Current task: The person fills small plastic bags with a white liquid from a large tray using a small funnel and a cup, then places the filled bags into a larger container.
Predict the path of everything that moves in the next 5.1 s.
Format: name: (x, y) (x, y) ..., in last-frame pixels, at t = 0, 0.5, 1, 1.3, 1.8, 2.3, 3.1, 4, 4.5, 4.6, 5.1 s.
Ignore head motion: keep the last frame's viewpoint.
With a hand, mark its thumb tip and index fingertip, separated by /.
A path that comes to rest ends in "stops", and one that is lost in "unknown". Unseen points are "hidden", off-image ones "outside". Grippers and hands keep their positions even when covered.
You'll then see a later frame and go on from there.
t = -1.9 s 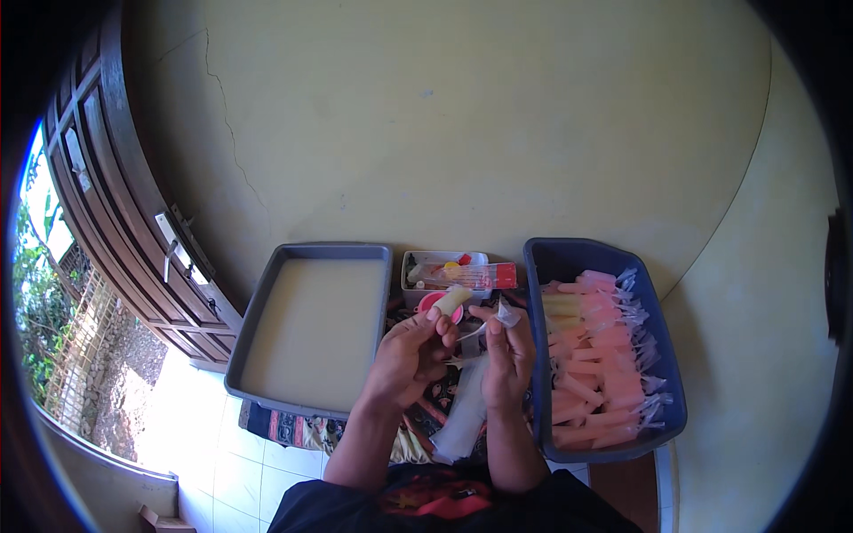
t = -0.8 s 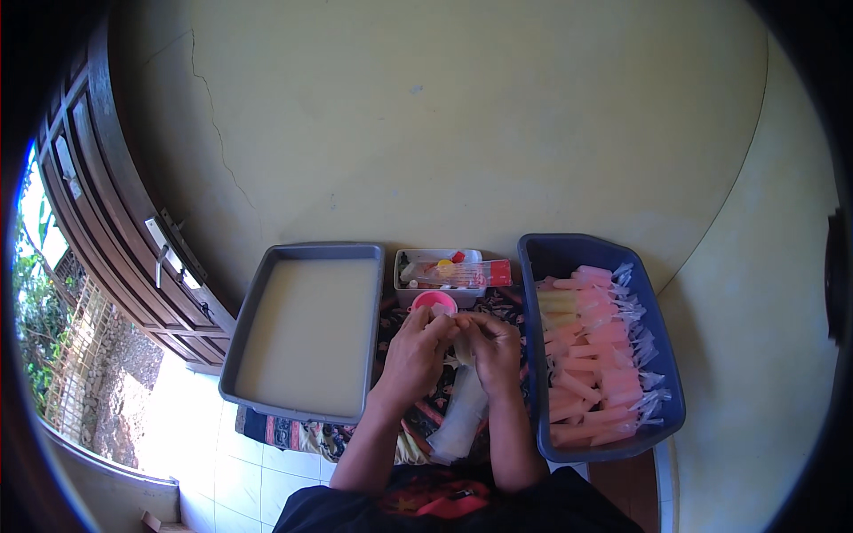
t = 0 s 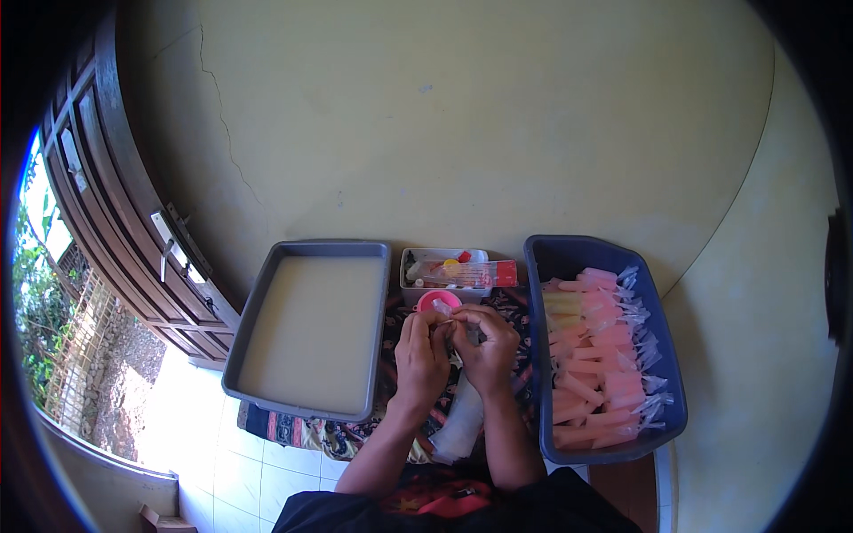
small plastic bag of white liquid: (452, 344) (457, 346) (443, 351) (438, 331) (445, 341) (445, 344) (443, 346) (582, 287) (566, 297) stops
left hand: (444, 327)/(443, 319) (440, 320)/(434, 309) (429, 319)/(426, 308) (416, 325)/(410, 321) (441, 330)/(442, 319) (437, 330)/(436, 320) (440, 334)/(439, 326) (565, 274)/(563, 265) (543, 309)/(548, 301) (543, 302)/(548, 303) (541, 316)/(542, 316)
right hand: (457, 324)/(459, 315) (455, 319)/(457, 313) (445, 323)/(442, 312) (458, 316)/(451, 313) (455, 318)/(452, 314) (454, 320)/(452, 315) (449, 280)/(451, 275) (598, 302)/(600, 280) (578, 316)/(579, 304) (575, 318)/(575, 306) (570, 327)/(568, 314)

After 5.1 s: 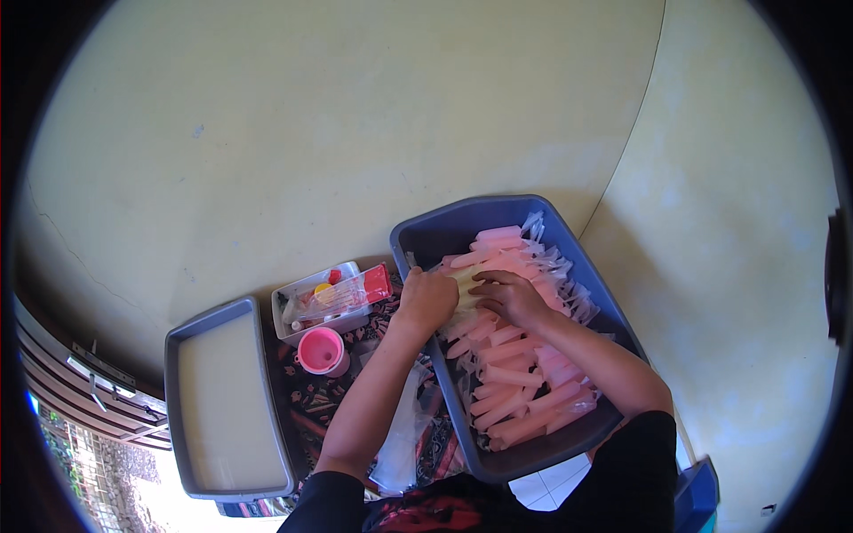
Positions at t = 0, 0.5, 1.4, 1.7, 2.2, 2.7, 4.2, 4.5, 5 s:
clear narrow plastic bag: hidden hidden hidden (395, 411) (370, 395) (345, 371) (326, 369) (336, 372) (332, 396)
left hand: (444, 305)/(446, 303) (430, 286)/(428, 259) (381, 429)/(366, 409) (409, 440)/(400, 424) (360, 407)/(352, 403) (346, 394)/(332, 388) (323, 402)/(316, 383) (326, 394)/(323, 383) (297, 394)/(296, 380)
right hand: (481, 305)/(474, 292) (473, 290)/(475, 246) (368, 408)/(372, 369) (382, 395)/(385, 363) (367, 395)/(370, 366) (331, 389)/(329, 364) (314, 372)/(310, 355) (317, 360)/(317, 344) (327, 379)/(316, 368)

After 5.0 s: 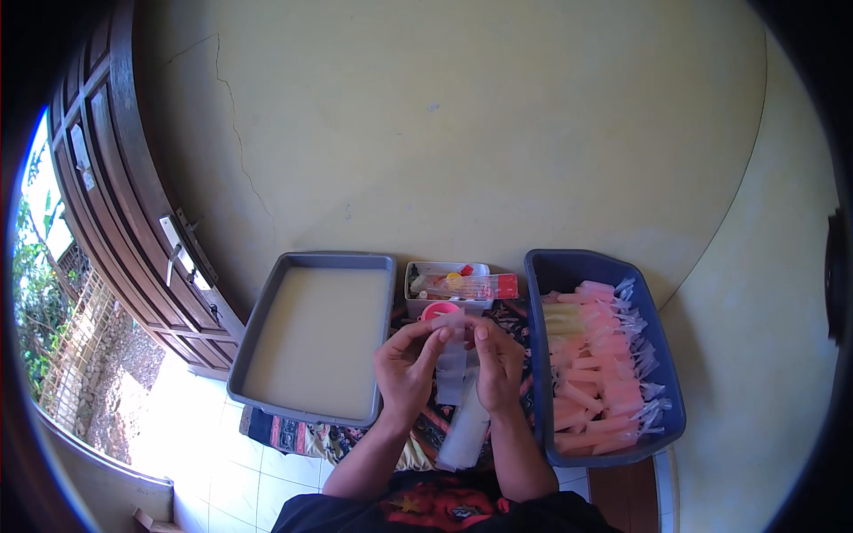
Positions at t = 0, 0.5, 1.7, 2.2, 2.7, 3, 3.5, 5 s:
clear narrow plastic bag: (452, 353) (448, 334) (439, 326) (449, 344) (444, 343) (435, 356) (438, 363) (428, 365)
clear narrow plastic bag: (452, 380) (464, 340) (455, 389) (471, 376) hidden hidden hidden hidden
pink funnel: (441, 313) (441, 313) (441, 313) (441, 313) (441, 313) (441, 313) (441, 313) (428, 299)
left hand: (443, 331)/(443, 321) (446, 343)/(449, 328) (430, 306)/(430, 302) (444, 316)/(433, 311) (434, 327)/(435, 320) (422, 324)/(421, 317) (430, 337)/(430, 329) (428, 336)/(401, 305)
right hand: (472, 328)/(461, 320) (466, 323)/(464, 316) (451, 377)/(453, 358) (455, 352)/(478, 316) (451, 328)/(455, 322) (458, 318)/(458, 303) (443, 339)/(440, 332) (442, 319)/(440, 306)

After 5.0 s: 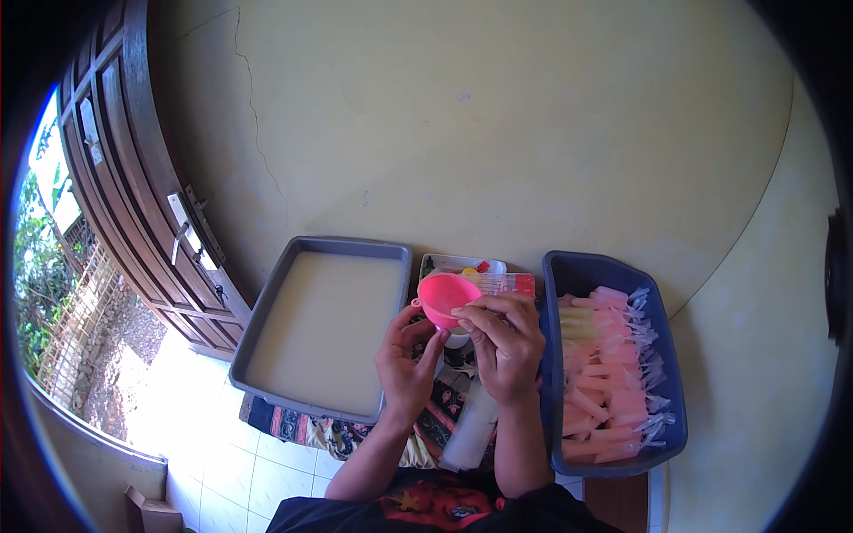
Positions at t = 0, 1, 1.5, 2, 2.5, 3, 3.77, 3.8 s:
clear narrow plastic bag: (439, 362) (428, 382) (394, 385) (354, 401) (354, 399) (353, 400) (382, 382) (393, 376)
pink funnel: (448, 297) (413, 322) (362, 320) (314, 331) (309, 337) (311, 336) (380, 315) (389, 314)
white plastic cup: (457, 337) (459, 321) (437, 288) (361, 288) (359, 300) (356, 307) (433, 268) (444, 268)
left hand: (443, 333)/(416, 300) (419, 353)/(381, 312) (376, 353)/(324, 309) (324, 360)/(277, 323) (320, 363)/(280, 329) (321, 363)/(282, 327) (386, 351)/(340, 302) (394, 351)/(349, 300)
right hand: (462, 319)/(461, 306) (452, 340)/(484, 290) (428, 306)/(467, 258) (361, 315)/(367, 259) (368, 320)/(353, 276) (366, 327)/(347, 286) (415, 298)/(458, 245) (425, 295)/(471, 243)

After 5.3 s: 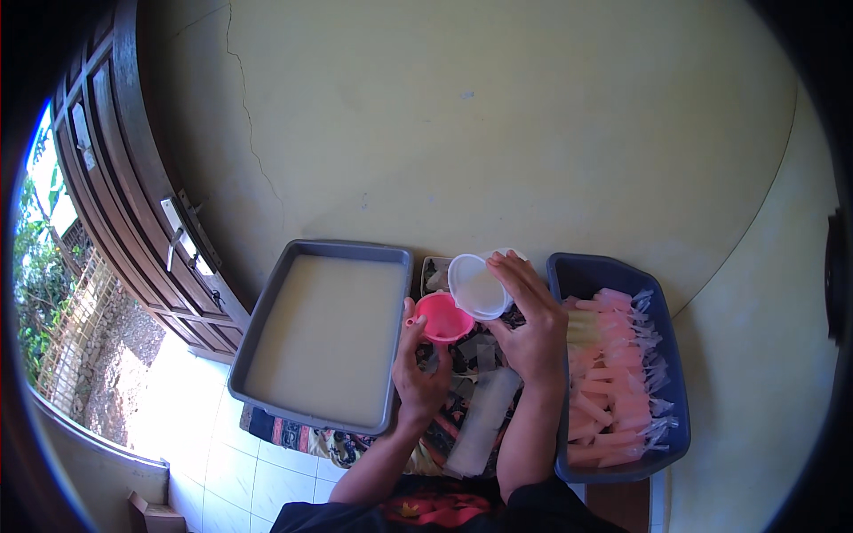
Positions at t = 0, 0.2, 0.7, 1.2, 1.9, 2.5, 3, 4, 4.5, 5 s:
clear narrow plastic bag: (441, 362) (440, 362) (437, 356) (436, 353) (437, 355) (439, 366) (440, 366) (440, 361) (451, 348) (454, 353)
pink funnel: (443, 318) (440, 315) (441, 312) (441, 309) (438, 309) (442, 319) (444, 322) (455, 311) (486, 313) (473, 330)
white plastic cup: (481, 285) (478, 282) (478, 278) (482, 276) (498, 275) (494, 316) (476, 336) (489, 355) stops
left hand: (440, 343)/(420, 314) (440, 340)/(418, 311) (443, 335)/(417, 307) (445, 331)/(417, 303) (440, 336)/(408, 302) (443, 347)/(407, 311) (443, 351)/(408, 313) (452, 340)/(414, 300) (443, 338)/(428, 312) (449, 336)/(440, 323)
right hand: (481, 313)/(491, 260) (481, 310)/(488, 257) (481, 306)/(483, 251) (483, 301)/(482, 249) (481, 305)/(522, 245) (474, 334)/(513, 293) (460, 350)/(493, 314) (430, 333)/(478, 271) (472, 323)/(511, 288) (460, 349)/(492, 312)

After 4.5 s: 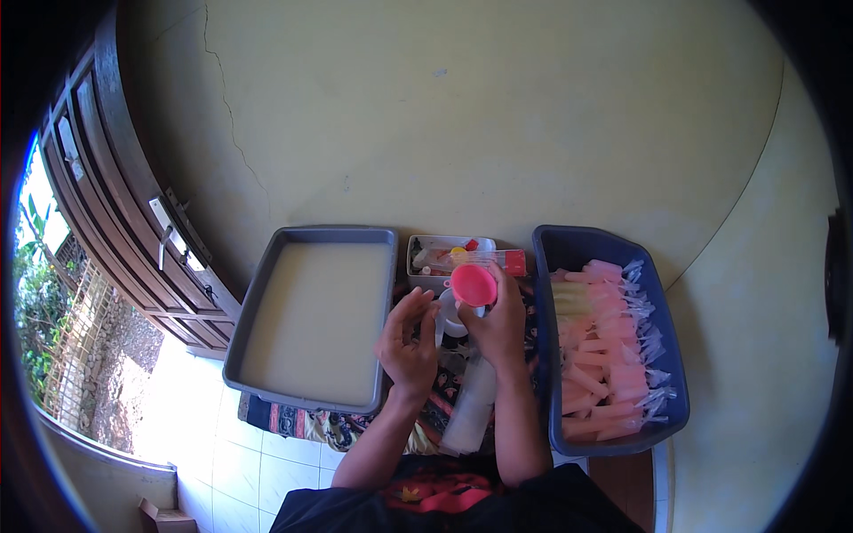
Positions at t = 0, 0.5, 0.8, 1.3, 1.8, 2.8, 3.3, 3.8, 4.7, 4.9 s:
clear narrow plastic bag: (440, 322) (444, 327) (443, 327) (451, 326) (454, 326) (470, 330) (468, 339) (458, 343) (464, 364) (477, 353)
pink funnel: (473, 285) (462, 305) stops
left hand: (432, 312)/(415, 287) (437, 311)/(428, 297) (436, 310)/(427, 297) (445, 301)/(431, 288) (451, 328)/(450, 306) (463, 341)/(468, 337) (459, 330)/(469, 331) (433, 322)/(448, 326) (444, 330)/(440, 335) (461, 341)/(468, 334)
right hand: (461, 297)/(498, 260) (452, 325)/(482, 287) (452, 327)/(482, 287) (441, 328)/(442, 310) (450, 307)/(445, 303) (494, 279)/(478, 297) (474, 301)/(464, 304) (475, 344)/(464, 361) (451, 339)/(448, 322) (470, 323)/(464, 318)

